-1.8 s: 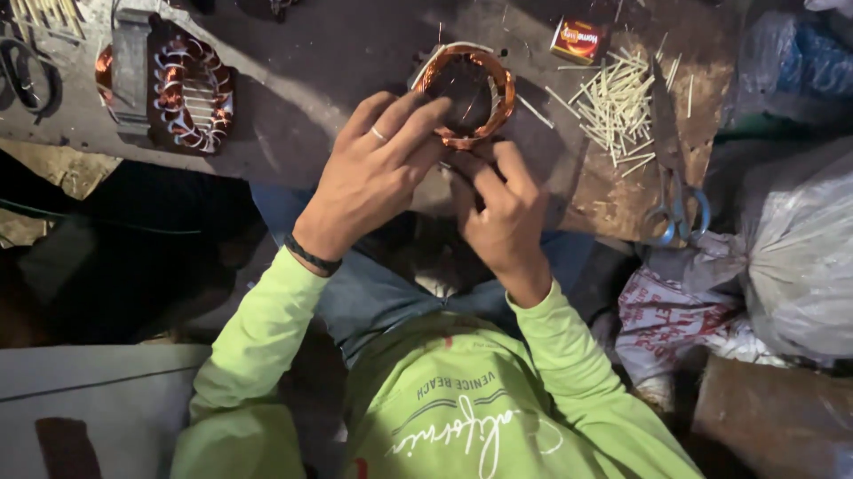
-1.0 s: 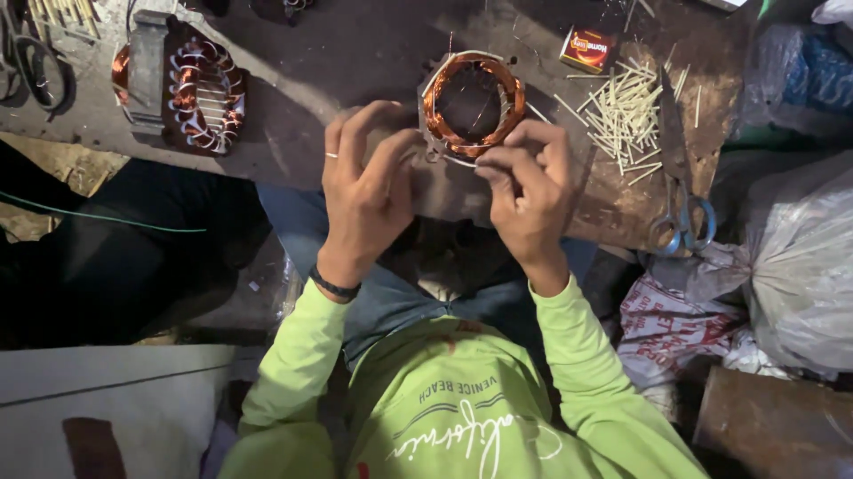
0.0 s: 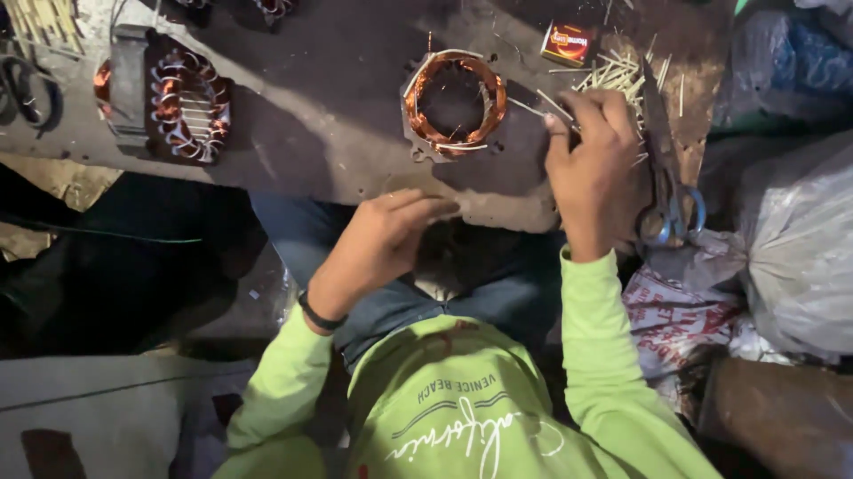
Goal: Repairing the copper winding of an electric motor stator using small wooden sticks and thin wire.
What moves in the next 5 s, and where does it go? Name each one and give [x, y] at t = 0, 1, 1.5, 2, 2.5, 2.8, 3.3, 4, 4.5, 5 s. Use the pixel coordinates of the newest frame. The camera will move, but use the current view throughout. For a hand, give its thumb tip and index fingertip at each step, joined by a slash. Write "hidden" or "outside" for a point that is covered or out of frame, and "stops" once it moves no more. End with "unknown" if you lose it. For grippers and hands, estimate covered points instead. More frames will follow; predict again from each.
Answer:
thin cream sleeve stick: hidden [603, 198] [631, 223] [634, 232] [598, 220] [598, 214] [528, 193] [448, 169] [445, 164] [430, 44]
left hand: [420, 228]/[454, 204] [497, 199]/[502, 182] [536, 223]/[547, 209] [531, 228]/[546, 212] [553, 220]/[559, 173] [507, 205]/[507, 178] [516, 242]/[528, 216] [467, 217]/[471, 189] [442, 184]/[474, 184] [408, 179]/[395, 161]
right hand: [557, 117]/[566, 91] [595, 191]/[597, 192] [608, 210]/[626, 211] [612, 215]/[636, 212] [584, 209]/[597, 213] [582, 202]/[598, 210] [521, 216]/[523, 202] [500, 187]/[488, 170] [493, 194]/[487, 180] [491, 174]/[514, 136]

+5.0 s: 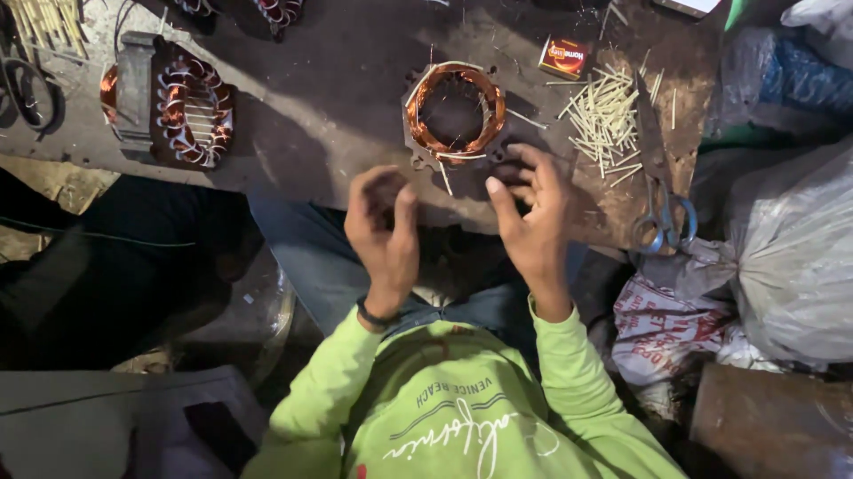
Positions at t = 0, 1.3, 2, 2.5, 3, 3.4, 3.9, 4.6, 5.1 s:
copper-wound stator ring: [454, 113] [449, 127] [446, 126] [444, 125] [438, 137] stops
thin cream sleeve stick: hidden hidden hidden hidden hidden [591, 206] [584, 222] [584, 223] [560, 215]
left hand: [408, 189]/[395, 171] [497, 140]/[516, 72] [378, 18]/[385, 42] [465, 167]/[453, 145] [479, 191]/[475, 178] [502, 216]/[501, 205] [508, 226]/[514, 211] [515, 231]/[519, 219] [506, 215]/[499, 184]
right hand: [490, 184]/[512, 147] [510, 148]/[515, 105] [510, 165]/[545, 127] [587, 130]/[586, 117] [598, 125]/[588, 112] [583, 201]/[590, 198] [582, 216]/[596, 214] [581, 219]/[594, 214] [560, 211]/[571, 208]

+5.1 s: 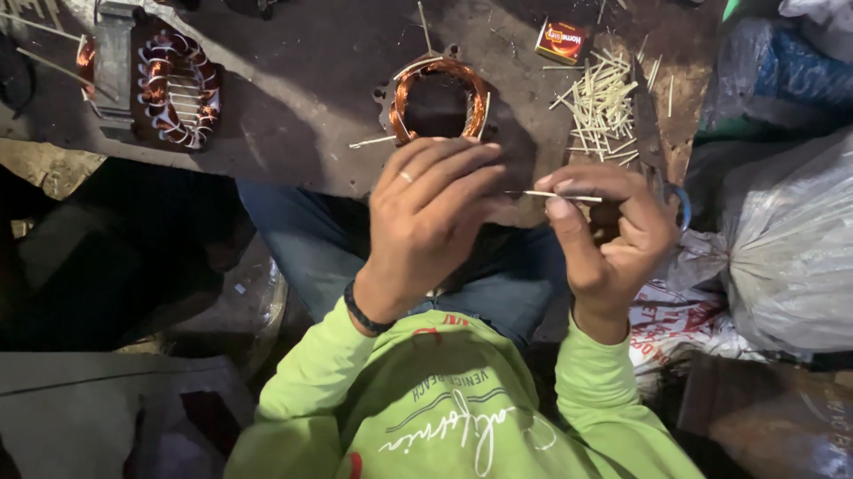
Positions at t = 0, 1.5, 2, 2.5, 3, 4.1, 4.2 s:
thin cream sleeve stick: [562, 196] [441, 172] stops
left hand: [503, 198]/[497, 166] [474, 236]/[481, 213] [422, 173]/[429, 181] [427, 169]/[435, 146] [394, 36]/[413, 10] [495, 190]/[512, 161] [494, 192]/[514, 163]
right hand: [558, 195]/[570, 193] [536, 166]/[533, 166] [696, 160]/[704, 165] [529, 148]/[525, 138] [687, 172]/[683, 168] [565, 179]/[554, 184] [564, 181]/[554, 184]

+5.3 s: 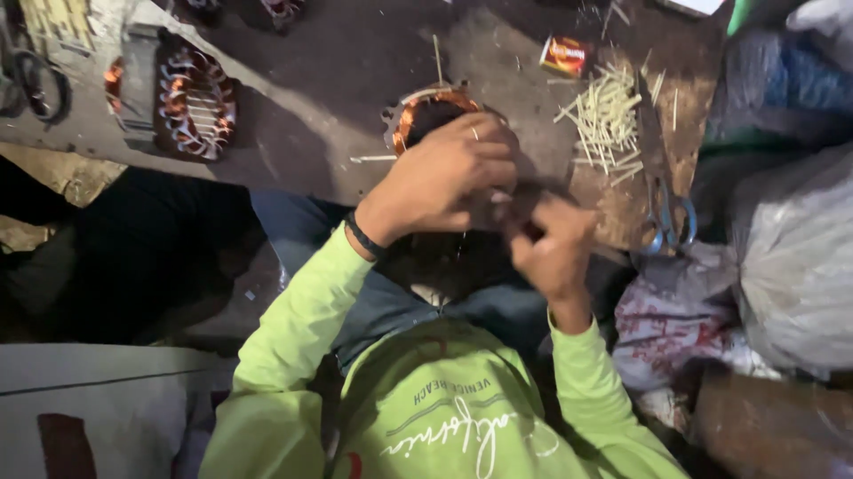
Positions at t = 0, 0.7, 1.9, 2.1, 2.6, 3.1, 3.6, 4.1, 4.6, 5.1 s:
left hand: [493, 209]/[502, 189] [485, 216]/[501, 189] [478, 221]/[502, 190] [477, 225]/[495, 197] [472, 226]/[500, 192] [491, 218]/[508, 190] [494, 205]/[506, 189] [490, 217]/[508, 196] [495, 218]/[507, 201] [487, 218]/[506, 195]
right hand: [518, 215]/[521, 205] [521, 209]/[528, 206] [520, 212]/[522, 207] [514, 217]/[518, 212] [576, 220]/[577, 219] [539, 206]/[542, 196] [516, 209]/[526, 210] [512, 232]/[522, 224] [533, 216]/[537, 219] [585, 219]/[582, 220]

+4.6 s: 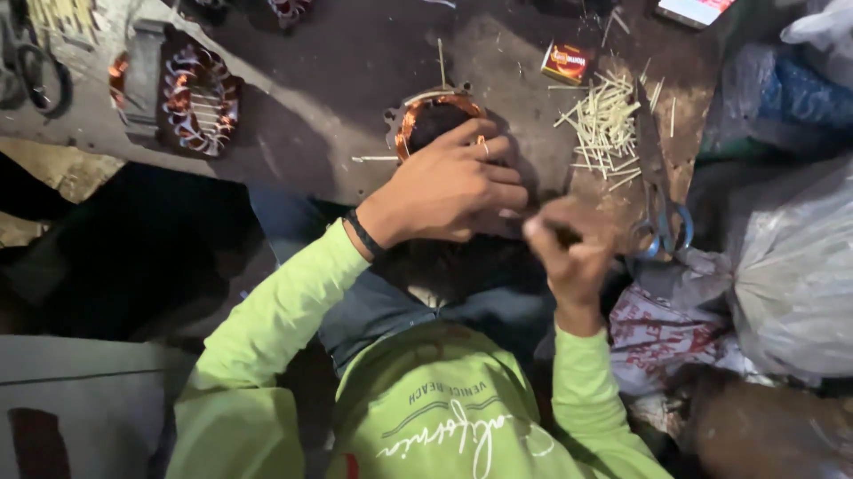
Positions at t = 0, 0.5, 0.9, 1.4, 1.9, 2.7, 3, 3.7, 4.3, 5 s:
left hand: [494, 224]/[506, 207] [486, 224]/[505, 200] [495, 229]/[523, 184] [500, 222]/[515, 204] [496, 212]/[512, 199] [486, 222]/[499, 204] [493, 220]/[510, 196] [478, 206]/[521, 147] [480, 197]/[517, 152] [438, 251]/[402, 190]
right hand: [532, 221]/[536, 225] [584, 225]/[580, 226] [516, 223]/[533, 199] [536, 214]/[541, 206] [527, 214]/[533, 204] [526, 203]/[548, 217] [686, 216]/[683, 226] [511, 206]/[512, 195] [510, 212]/[514, 197] [508, 187]/[509, 147]

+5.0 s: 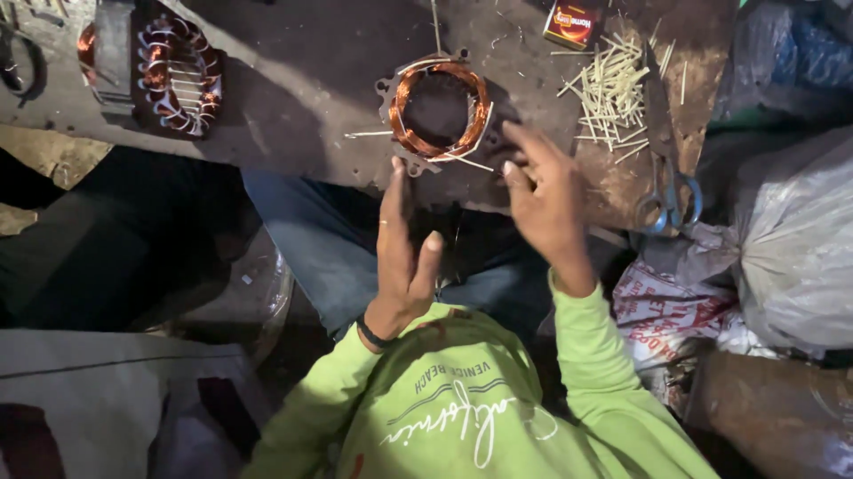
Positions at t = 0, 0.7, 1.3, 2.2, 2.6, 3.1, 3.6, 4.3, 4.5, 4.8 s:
copper-wound stator ring: [439, 110] [451, 116] [456, 111] [457, 115] [454, 111] [451, 112] [453, 113] [453, 111] stops
thin cream sleeve stick: [472, 164] [455, 163] [438, 161] hidden hidden [474, 135] stops
left hand: [436, 232]/[397, 170] [420, 175]/[434, 158] [397, 158]/[418, 142] [431, 169]/[452, 140] [480, 147]/[482, 120] [447, 157]/[441, 147] [451, 166]/[453, 150] [410, 173]/[437, 145] [404, 166]/[440, 132] [409, 220]/[440, 197]
right hand: [507, 165]/[506, 123] [509, 170]/[498, 149] [460, 171]/[459, 149] [508, 147]/[499, 137] [499, 150]/[496, 122] [505, 119]/[495, 108] [515, 122]/[498, 117] [526, 142]/[498, 122] [540, 123]/[526, 106] [575, 117]/[571, 91]

